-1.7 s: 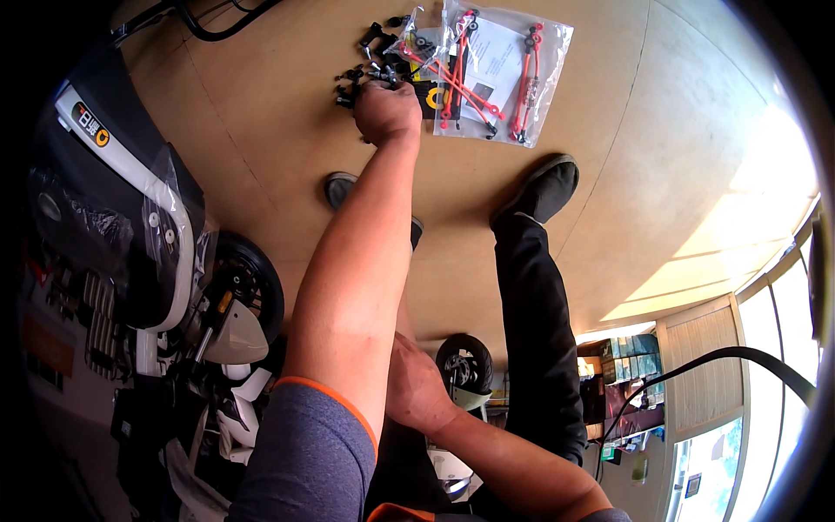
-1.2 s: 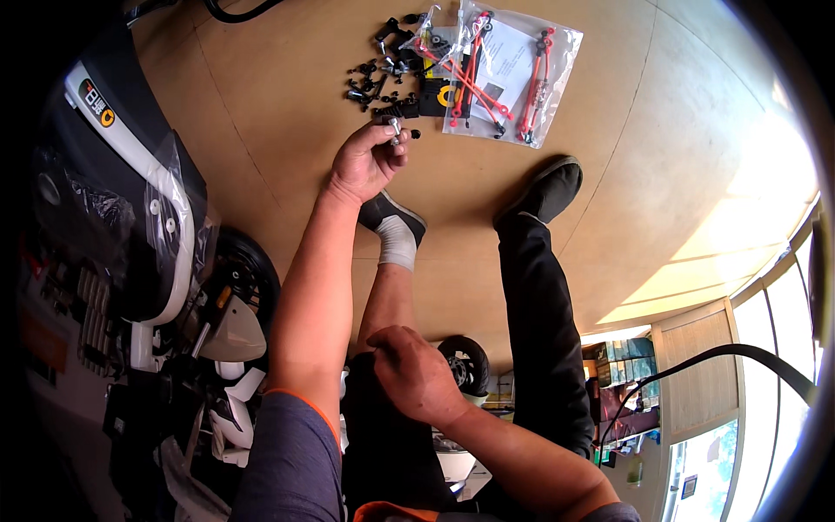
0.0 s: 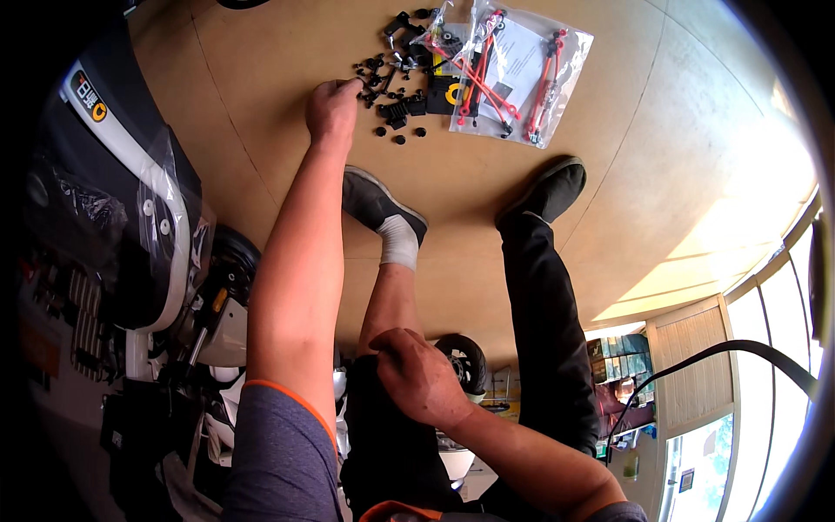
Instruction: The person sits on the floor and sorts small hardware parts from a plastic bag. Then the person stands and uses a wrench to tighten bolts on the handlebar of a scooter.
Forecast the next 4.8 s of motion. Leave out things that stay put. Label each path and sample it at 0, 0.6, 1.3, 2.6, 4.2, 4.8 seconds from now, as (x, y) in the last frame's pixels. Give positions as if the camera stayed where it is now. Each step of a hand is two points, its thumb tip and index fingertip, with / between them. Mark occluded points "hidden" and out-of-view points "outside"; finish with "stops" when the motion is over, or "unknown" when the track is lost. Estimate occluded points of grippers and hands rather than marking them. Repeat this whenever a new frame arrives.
small silver bolts: (359, 84) (385, 43) hidden hidden hidden hidden
left hand: (356, 81)/(356, 87) (395, 42)/(378, 47) (395, 33)/(378, 47) outside (298, 482)/(305, 483) (300, 474)/(308, 474)
right hand: (387, 359)/(382, 343) (388, 363)/(382, 348) (389, 373)/(384, 355) outside outside/(118, 521) outside/(120, 517)

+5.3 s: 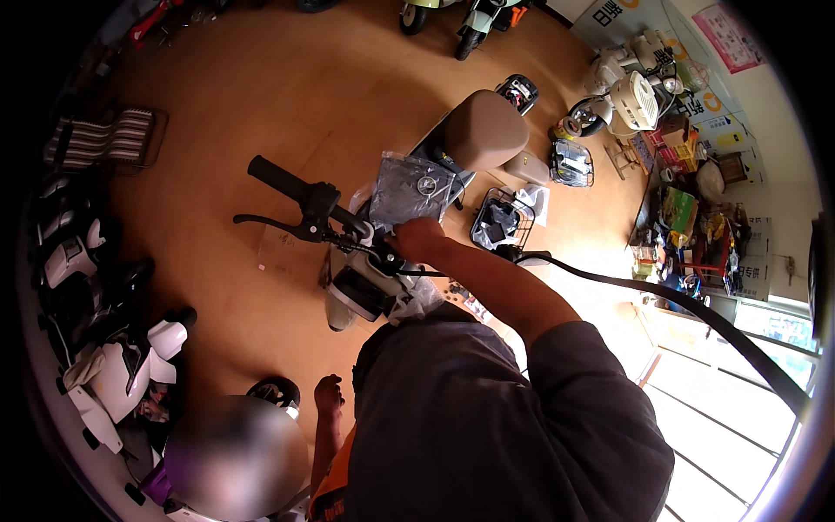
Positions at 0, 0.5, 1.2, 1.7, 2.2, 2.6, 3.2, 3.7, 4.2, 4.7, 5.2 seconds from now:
left hand: (335, 376)/(338, 379) (336, 356)/(340, 361) (345, 318)/(367, 314) (364, 297)/(383, 290) (357, 320)/(366, 324) (347, 333)/(353, 337) stops
right hand: (398, 242)/(402, 239) (398, 241)/(402, 236) (383, 288)/(383, 277) (392, 321)/(384, 312) (408, 231)/(407, 224) (416, 236)/(413, 230) (404, 242)/(415, 237) (414, 244)/(414, 235) stops

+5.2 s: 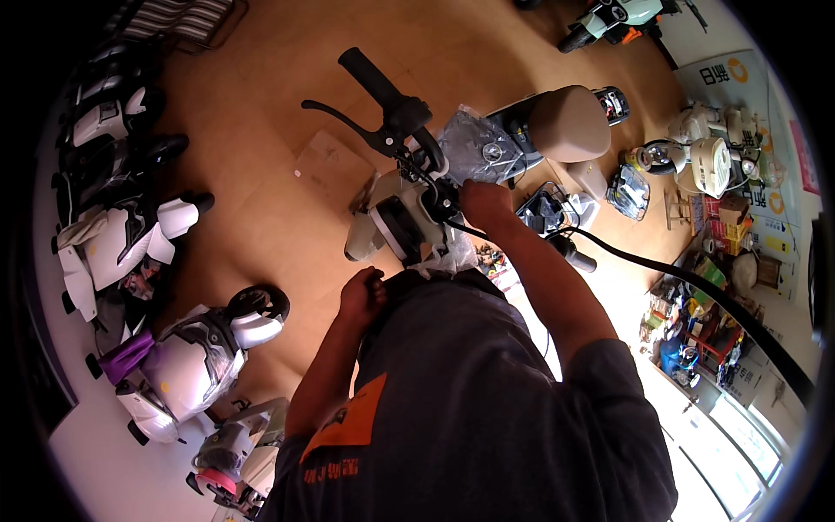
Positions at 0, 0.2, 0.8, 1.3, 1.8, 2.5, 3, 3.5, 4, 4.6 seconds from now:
left hand: (373, 268)/(377, 274) (370, 266)/(376, 272) (374, 256)/(379, 264) (376, 259)/(381, 267) (385, 253)/(390, 261) (380, 265)/(384, 273) (378, 265)/(381, 273) (377, 240)/(404, 242) (407, 246)/(431, 247) (396, 259)/(409, 271)
right hand: (468, 197)/(470, 192) (467, 200)/(469, 192) (466, 199)/(469, 192) (465, 197)/(470, 195) (461, 193)/(468, 194) (465, 197)/(468, 195) (465, 198)/(466, 189) (431, 240)/(432, 225) (422, 279)/(417, 269) (463, 207)/(464, 200)

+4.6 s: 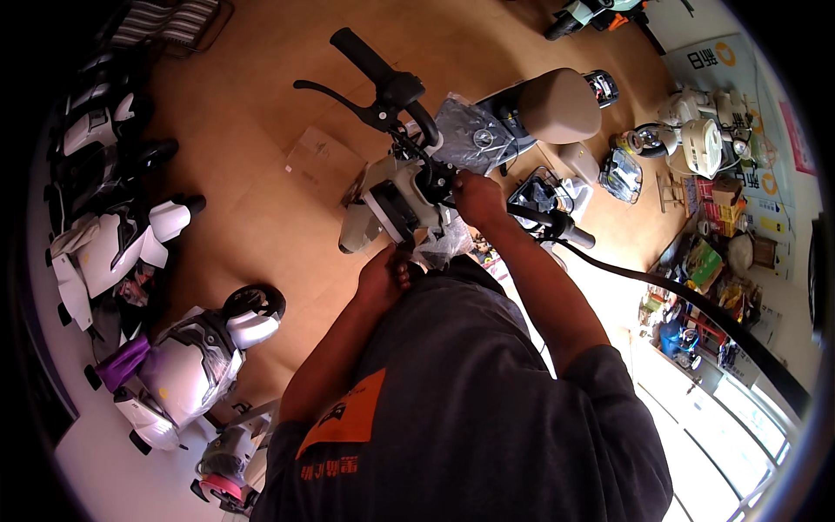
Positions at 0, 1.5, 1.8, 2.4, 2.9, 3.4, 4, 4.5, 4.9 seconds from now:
left hand: (392, 244)/(406, 255) (387, 253)/(393, 264) (384, 254)/(390, 265) (373, 253)/(380, 261) (336, 275)/(337, 276) (354, 231)/(357, 237) (360, 227)/(362, 233) stops
right hand: (458, 189)/(459, 181) (451, 191)/(462, 188) (452, 198)/(462, 197) (450, 196)/(455, 192) (441, 202)/(442, 201) (435, 190)/(432, 189) (438, 196)/(436, 192) (433, 192)/(434, 190) (425, 189)/(429, 184)

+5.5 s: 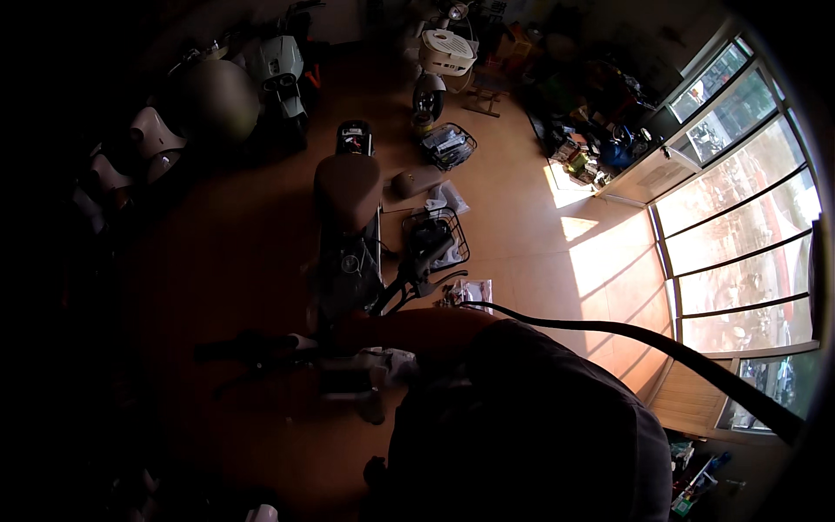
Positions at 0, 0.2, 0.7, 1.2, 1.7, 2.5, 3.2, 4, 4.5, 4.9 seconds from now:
silver bolt: hidden hidden hidden hidden (594, 334) hidden hidden (601, 132) (600, 109) (612, 107)
left hand: (362, 410)/(368, 413) (361, 412)/(367, 415) (376, 396)/(381, 401) (437, 393)/(428, 392) (510, 313)/(505, 319) (541, 184)/(541, 186) (526, 156)/(527, 158) (533, 66)/(535, 68) (520, 75)/(518, 77) (559, 63)/(560, 65)
right hand: (337, 350)/(344, 347) (336, 352)/(342, 346) (406, 383)/(397, 371) (540, 364)/(541, 357) (594, 333)/(590, 333) (615, 219)/(615, 220) (591, 137)/(590, 141) (597, 127)/(599, 134) (598, 105)/(599, 111) (608, 95)/(613, 99)

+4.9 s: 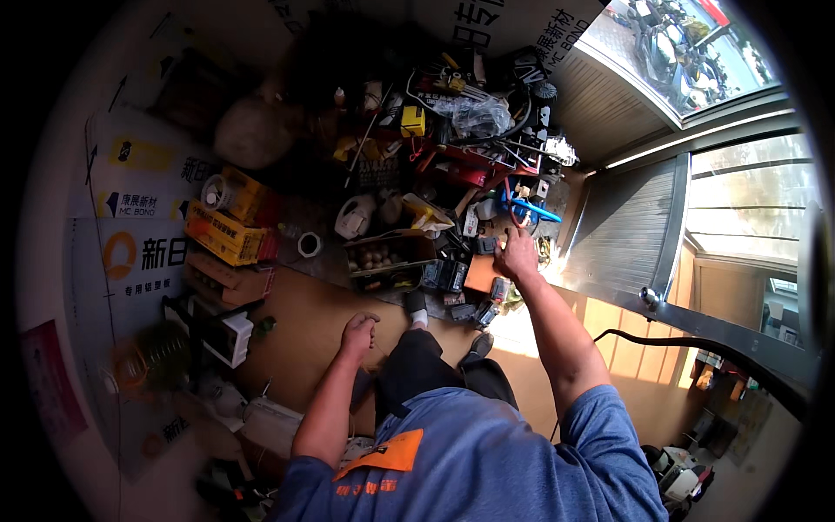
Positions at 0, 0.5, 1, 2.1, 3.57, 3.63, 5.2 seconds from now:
silver bolt: (525, 253) (509, 153) (510, 159) (506, 158) (502, 160) (502, 160) (536, 429)
metal wrench: hidden (476, 157) (476, 157) (474, 156) (441, 119) (446, 113) (451, 321)
left hand: (371, 321)/(377, 322) (361, 339)/(366, 341) (383, 177)/(385, 181) (468, 154)/(470, 164) (446, 91)/(437, 97) (447, 86)/(439, 93) (451, 326)/(445, 320)
right hand: (501, 248)/(511, 234) (506, 165)/(510, 164) (506, 171)/(511, 170) (503, 173)/(509, 170) (499, 173)/(504, 172) (499, 173)/(504, 172) (534, 426)/(532, 422)

